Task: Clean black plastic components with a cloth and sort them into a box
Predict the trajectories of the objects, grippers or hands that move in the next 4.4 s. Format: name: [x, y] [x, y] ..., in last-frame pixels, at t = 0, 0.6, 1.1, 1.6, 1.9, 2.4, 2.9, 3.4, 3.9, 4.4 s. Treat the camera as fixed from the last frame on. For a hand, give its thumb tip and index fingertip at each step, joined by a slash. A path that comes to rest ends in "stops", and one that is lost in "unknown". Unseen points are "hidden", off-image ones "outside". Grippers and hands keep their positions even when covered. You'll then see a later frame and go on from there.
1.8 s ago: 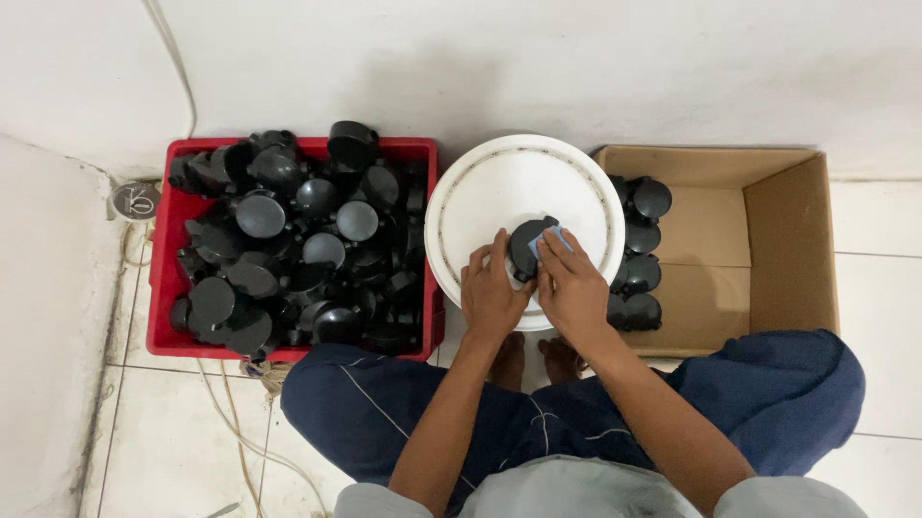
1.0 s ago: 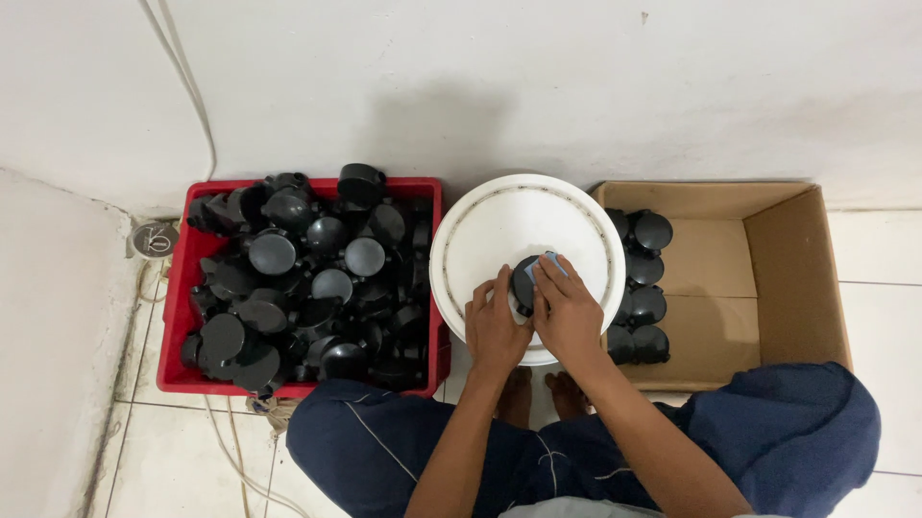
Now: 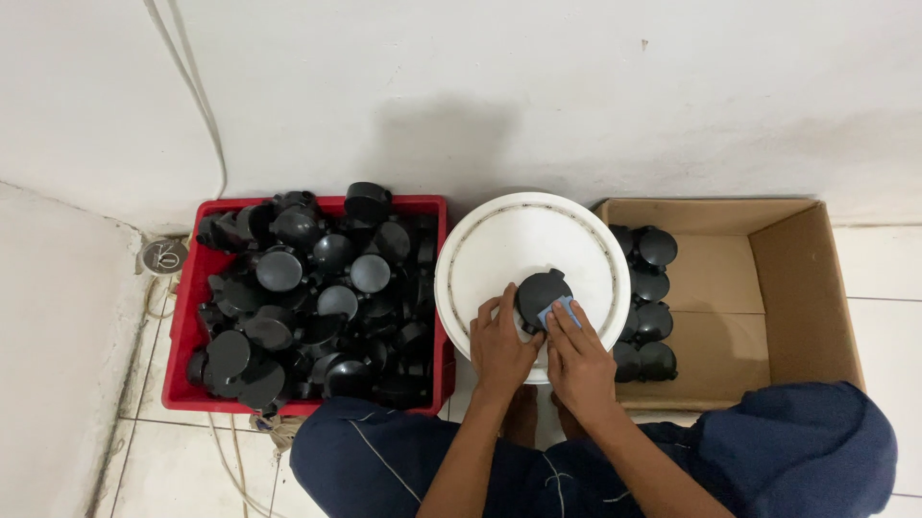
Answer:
folded blue cloth: [559, 314] [556, 300] [553, 277] [556, 291] [556, 282] [554, 276] [544, 305] [532, 281] [566, 293] [565, 310]
right hand: [553, 337]/[546, 315] [547, 322]/[542, 302] [544, 292]/[540, 275] [550, 310]/[544, 292] [550, 299]/[544, 281] [548, 291]/[542, 273] [541, 328]/[529, 312] [525, 306]/[513, 295] [562, 311]/[555, 293] [562, 330]/[552, 313]

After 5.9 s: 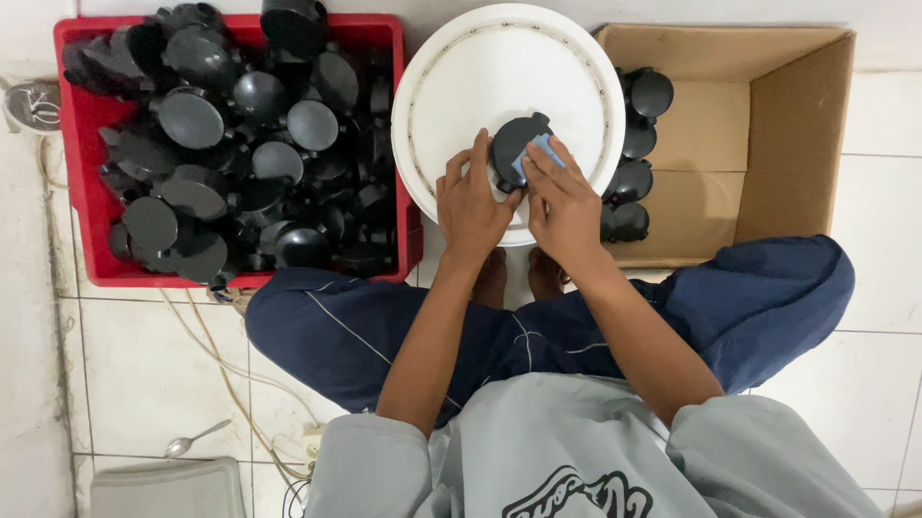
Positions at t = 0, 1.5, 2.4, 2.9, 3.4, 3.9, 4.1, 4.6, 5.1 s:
folded blue cloth: [536, 157] [572, 134] [585, 141] [546, 161] [521, 161] [513, 137] [531, 167] [510, 134] [537, 137]
left hand: [517, 195]/[481, 130] [506, 143]/[506, 179] [534, 171]/[483, 118] [538, 200]/[483, 112] [534, 197]/[473, 115] [534, 198]/[468, 115] [531, 202]/[469, 116] [530, 189]/[467, 114] [533, 197]/[469, 114]
right hand: [535, 182]/[521, 161] [555, 161]/[580, 106] [579, 151]/[583, 119] [561, 188]/[537, 159] [537, 195]/[511, 170] [533, 182]/[503, 144] [553, 203]/[520, 177] [525, 177]/[497, 143] [544, 177]/[527, 137]

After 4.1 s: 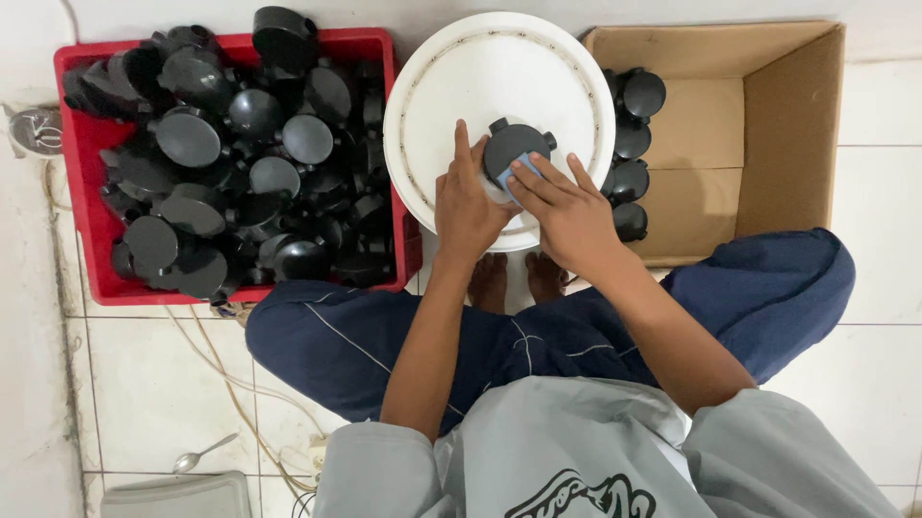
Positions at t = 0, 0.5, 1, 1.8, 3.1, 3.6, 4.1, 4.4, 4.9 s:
folded blue cloth: [520, 173] [498, 141] [525, 143] [516, 175] [539, 149] [570, 161] [581, 163] [572, 173] [569, 181]
left hand: [523, 208]/[456, 125] [521, 195]/[454, 124] [525, 202]/[456, 123] [515, 195]/[460, 127] [527, 203]/[471, 125] [515, 181]/[500, 138] [508, 184]/[535, 173] [517, 192]/[528, 168] [523, 193]/[526, 167]
right hand: [544, 208]/[510, 183] [516, 183]/[486, 151] [535, 183]/[515, 143] [528, 211]/[505, 187] [555, 181]/[532, 146] [575, 177]/[568, 140] [577, 172]/[581, 144] [570, 175]/[574, 149] [563, 170]/[557, 166]

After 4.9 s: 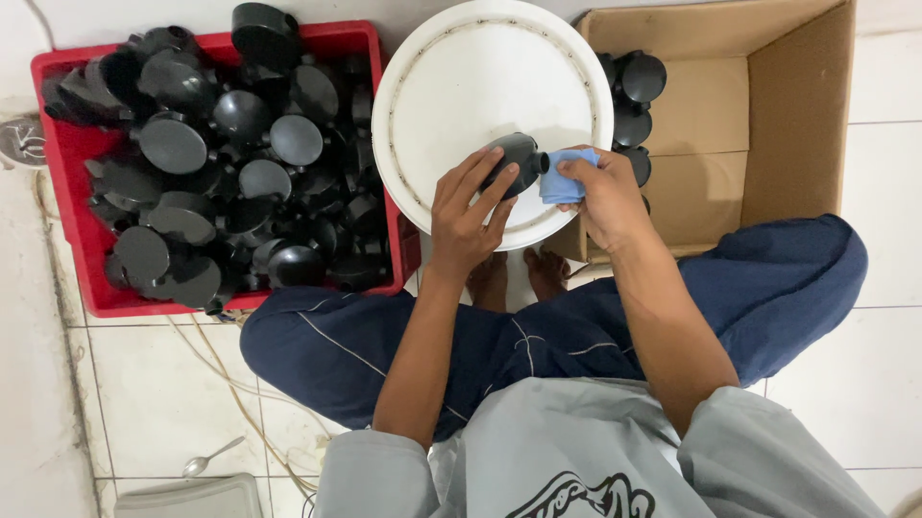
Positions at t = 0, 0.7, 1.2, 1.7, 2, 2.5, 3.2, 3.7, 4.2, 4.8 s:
round black plastic junction box: [511, 163] [512, 166] [510, 163] [505, 161] [517, 163] [513, 174] [519, 176] [513, 171] [510, 169] [511, 188]
folded blue cloth: [566, 176] [555, 161] [558, 198] [571, 172] [546, 198] [577, 191] [553, 188] [567, 202] [587, 191] [526, 242]
left hand: [517, 193]/[519, 166] [519, 196]/[525, 170] [517, 197]/[526, 172] [508, 189]/[507, 162] [514, 193]/[496, 163] [504, 187]/[494, 157] [499, 189]/[515, 165] [493, 180]/[512, 165] [490, 183]/[505, 163] [502, 191]/[496, 164]
right hand: [559, 165]/[553, 160] [569, 156]/[542, 155] [555, 197]/[549, 185] [571, 174]/[569, 154] [538, 202]/[529, 184] [576, 199]/[569, 174] [555, 198]/[537, 191] [567, 193]/[564, 196] [588, 188]/[588, 184] [517, 248]/[503, 227]

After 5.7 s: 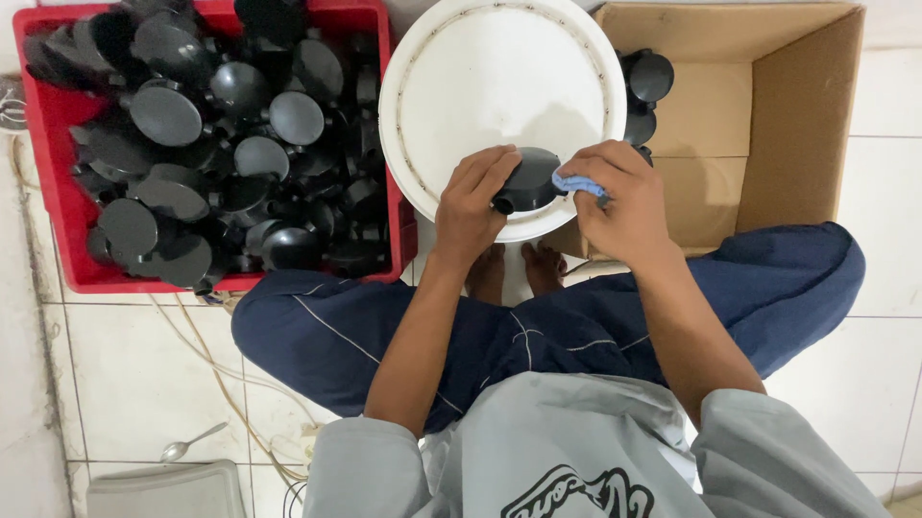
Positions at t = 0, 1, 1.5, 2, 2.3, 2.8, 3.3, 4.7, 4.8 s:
round black plastic junction box: [526, 178] [522, 176] [528, 175] [521, 174] [520, 176] [522, 178] [518, 173] [516, 162] [518, 161]
folded blue cloth: [578, 183] [596, 190] [589, 191] [513, 244] [590, 193] [542, 191] [553, 165] [561, 150] [562, 148]
left hand: [505, 180]/[521, 154] [501, 175]/[512, 152] [508, 184]/[517, 150] [514, 181]/[508, 157] [520, 183]/[507, 155] [520, 183]/[516, 155] [516, 186]/[512, 148] [521, 180]/[506, 142] [521, 179]/[506, 141]
right hand: [590, 181]/[563, 175] [597, 185]/[582, 185] [583, 188]/[585, 169] [511, 241]/[497, 224] [591, 197]/[587, 174] [536, 202]/[518, 194] [557, 177]/[536, 160] [571, 160]/[550, 129] [570, 162]/[550, 131]

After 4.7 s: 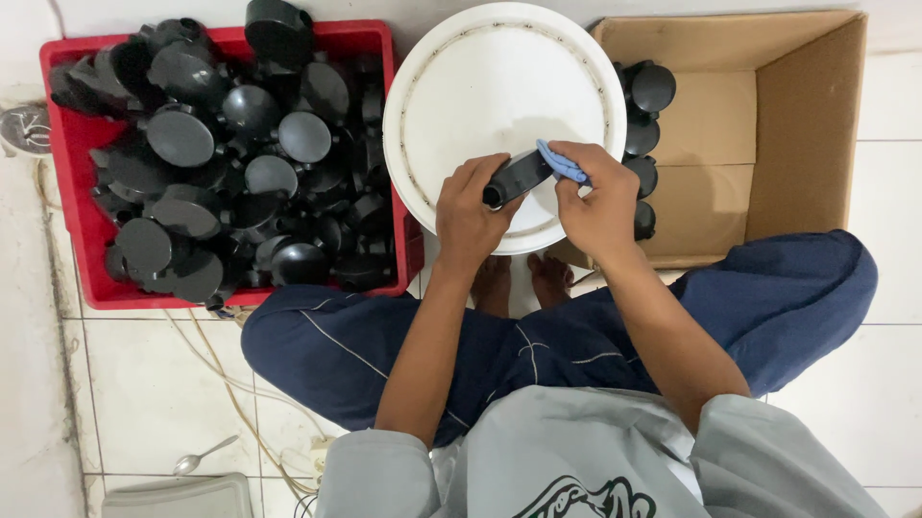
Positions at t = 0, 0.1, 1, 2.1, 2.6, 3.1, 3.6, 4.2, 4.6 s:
folded blue cloth: [562, 163] [563, 161] [566, 168] [549, 161] [570, 163] [518, 231] [539, 184] [541, 183] [543, 166]
right hand: [572, 173]/[551, 143] [571, 174]/[551, 144] [573, 178]/[556, 148] [565, 167]/[540, 145] [569, 167]/[563, 150] [520, 225]/[503, 219] [542, 200]/[525, 182] [553, 197]/[530, 177] [557, 177]/[536, 150]

